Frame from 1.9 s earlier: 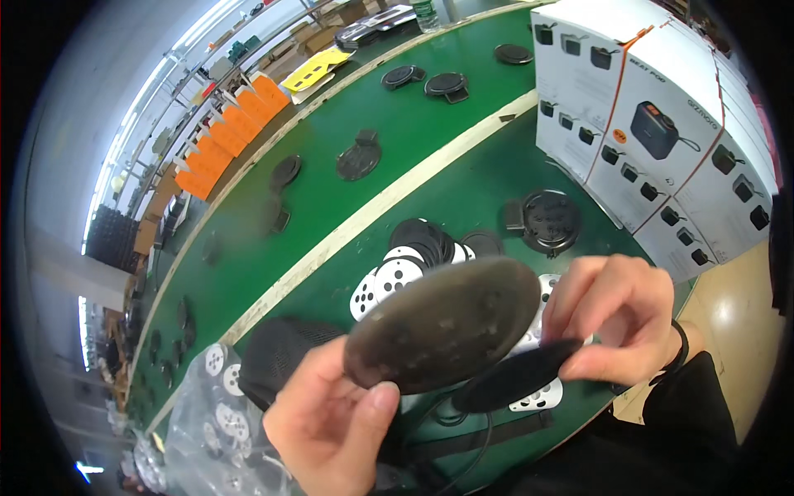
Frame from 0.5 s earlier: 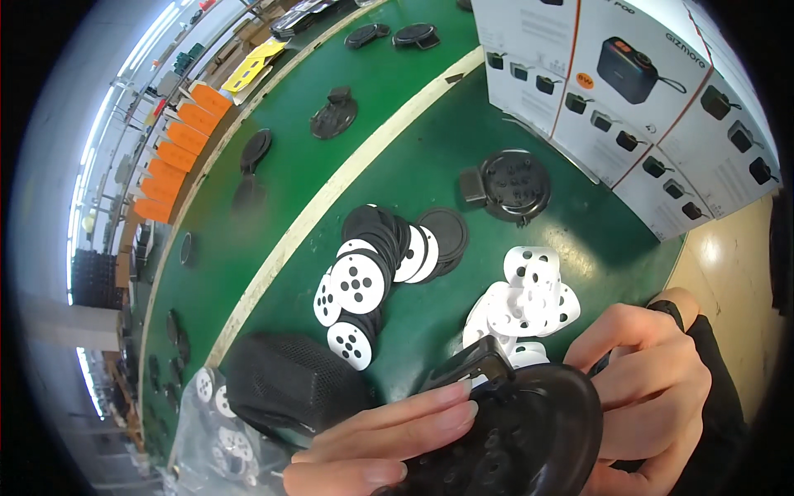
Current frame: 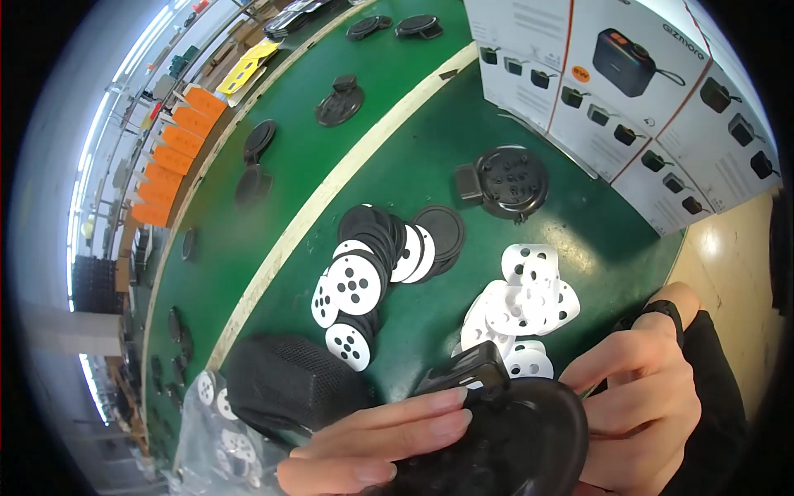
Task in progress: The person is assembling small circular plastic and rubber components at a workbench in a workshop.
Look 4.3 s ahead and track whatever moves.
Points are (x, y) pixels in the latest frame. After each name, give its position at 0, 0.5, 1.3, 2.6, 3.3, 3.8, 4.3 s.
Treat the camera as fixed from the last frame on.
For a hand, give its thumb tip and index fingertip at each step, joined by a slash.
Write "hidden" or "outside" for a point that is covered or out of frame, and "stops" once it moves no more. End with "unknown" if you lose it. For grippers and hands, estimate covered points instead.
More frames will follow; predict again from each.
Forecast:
round glossy black plastic cover: (496, 440) (348, 420) (321, 424) (440, 380) (537, 339) (504, 348) (471, 360)
round black rubber pad: hidden (436, 423) (443, 395) (440, 417) (547, 362) (514, 363) (468, 362)
left hand: outside/(407, 386) (380, 419)/(324, 387) (398, 408)/(345, 385) (415, 426)/(323, 352) (416, 436)/(347, 365) (424, 437)/(356, 371) (390, 382)/(380, 319)
right hand: (526, 443)/(559, 466) (506, 412)/(530, 399) (502, 402)/(530, 364) (474, 401)/(494, 360) (473, 396)/(515, 391) (472, 383)/(492, 369) (459, 351)/(493, 320)

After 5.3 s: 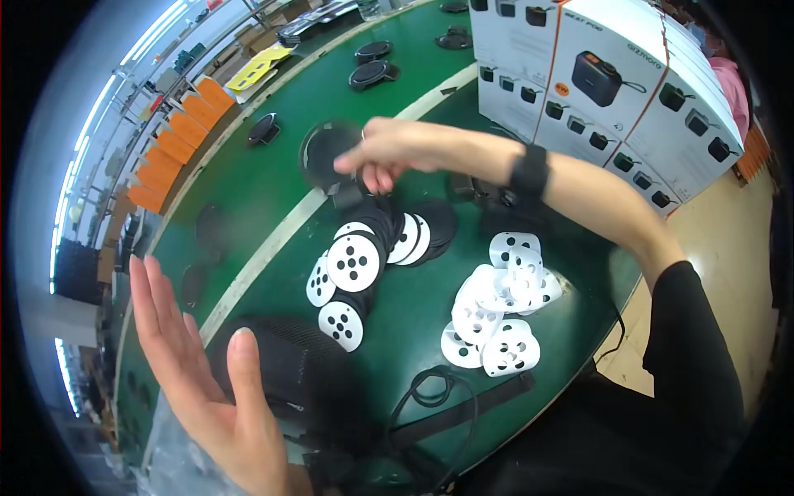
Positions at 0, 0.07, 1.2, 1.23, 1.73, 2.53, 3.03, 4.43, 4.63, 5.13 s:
round glossy black plastic cover: (333, 157) (328, 133) (322, 73) stops
round black rubber pad: (331, 157) (327, 133) (322, 72) stops
round black rubber pad: hidden hidden hidden hidden (301, 301) (324, 351) (330, 324) (339, 278) (376, 280) (470, 239)
white perforated backing paper: hidden hidden hidden hidden (289, 305) (329, 327) (354, 340) (514, 268) (495, 323) hidden
left hand: (245, 320)/(151, 253) (235, 330)/(138, 263) (337, 323)/(303, 273) (340, 323)/(307, 275) (269, 339)/(237, 295) (343, 379)/(303, 318) (284, 343)/(291, 325) (293, 301)/(304, 299) (335, 296)/(341, 275) (406, 284)/(435, 237)
right hand: (343, 172)/(361, 184) (332, 146)/(350, 160) (362, 259)/(350, 247) (361, 258)/(351, 247) (319, 346)/(327, 338) (353, 363)/(369, 359) (370, 344)/(403, 333) (555, 264)/(573, 260) (509, 337)/(509, 323) (534, 284)/(532, 255)

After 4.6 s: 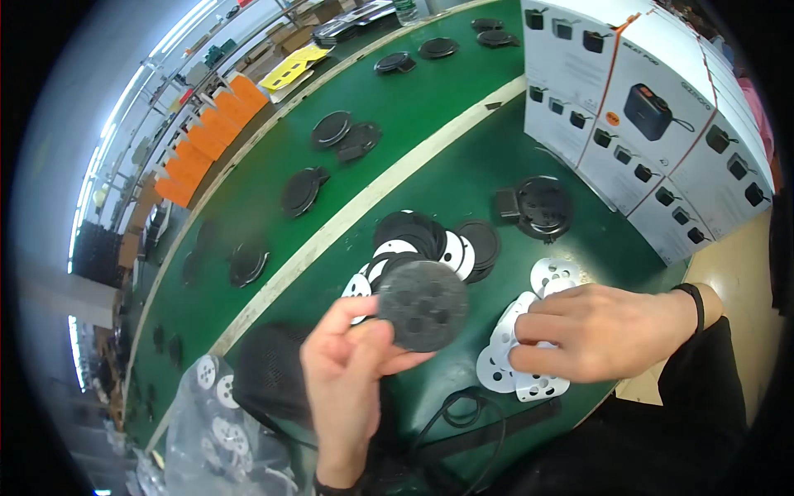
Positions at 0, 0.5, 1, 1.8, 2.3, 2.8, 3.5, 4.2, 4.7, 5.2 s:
round black rubber pad: (422, 305) (524, 276) (548, 239) (564, 237) (549, 247) (556, 233) (556, 239) (568, 191) (568, 189) (582, 144)
black plastic cover with rubber pad: (303, 191) (303, 191) (324, 171) (329, 142) (373, 170) (373, 76) stops
round glossy black plastic cover: (248, 262) (248, 262) (248, 262) (248, 262) (287, 214) (312, 188) (312, 144) (312, 144) (312, 144) (365, 159)
round glossy black plastic cover: hidden hidden hidden hidden hidden hidden hidden (252, 188) (289, 279) (294, 281)
left hand: (380, 319)/(386, 297) (459, 318)/(486, 267) (328, 176)/(298, 154) (313, 148)/(310, 150) (336, 199)/(335, 184) (326, 185)/(292, 171) (268, 193)/(260, 201) (230, 202)/(234, 203) (265, 279)/(268, 264) (373, 180)/(331, 162)
right hand: (545, 368)/(548, 355) (579, 323)/(583, 298) (590, 239)/(589, 230) (596, 233)/(610, 209) (585, 239)/(599, 220) (588, 226)/(602, 209) (587, 235)/(600, 217) (602, 181)/(609, 171) (601, 177)/(608, 169) (615, 143)/(620, 138)

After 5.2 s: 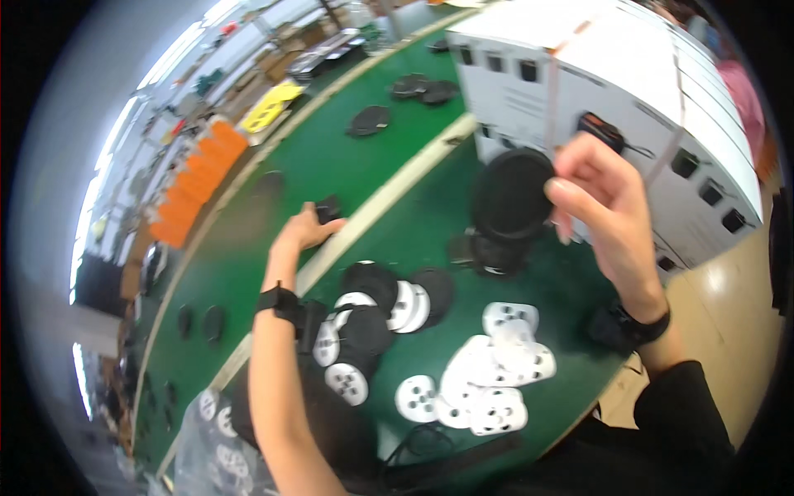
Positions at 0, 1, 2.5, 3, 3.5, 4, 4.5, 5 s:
round black rubber pad: (514, 195) (443, 483) (438, 463) (444, 460) (450, 458) (456, 455) (446, 448) (438, 440)
round glossy black plastic cover: (325, 213) (365, 394) (439, 425) (477, 454) (480, 451) (464, 432) (498, 466) (494, 464)
left hand: (345, 223)/(307, 205) (329, 432)/(316, 351) (371, 443)/(369, 387) (360, 471)/(370, 449) (336, 491)/(353, 469) (370, 462)/(365, 417) (349, 475)/(431, 432) (347, 441)/(449, 420)
right hand: (552, 189)/(560, 180) (479, 453)/(477, 444) (477, 443)/(491, 432) (498, 448)/(506, 462) (507, 437)/(505, 452) (467, 451)/(494, 430) (502, 449)/(499, 476) (508, 462)/(500, 475)

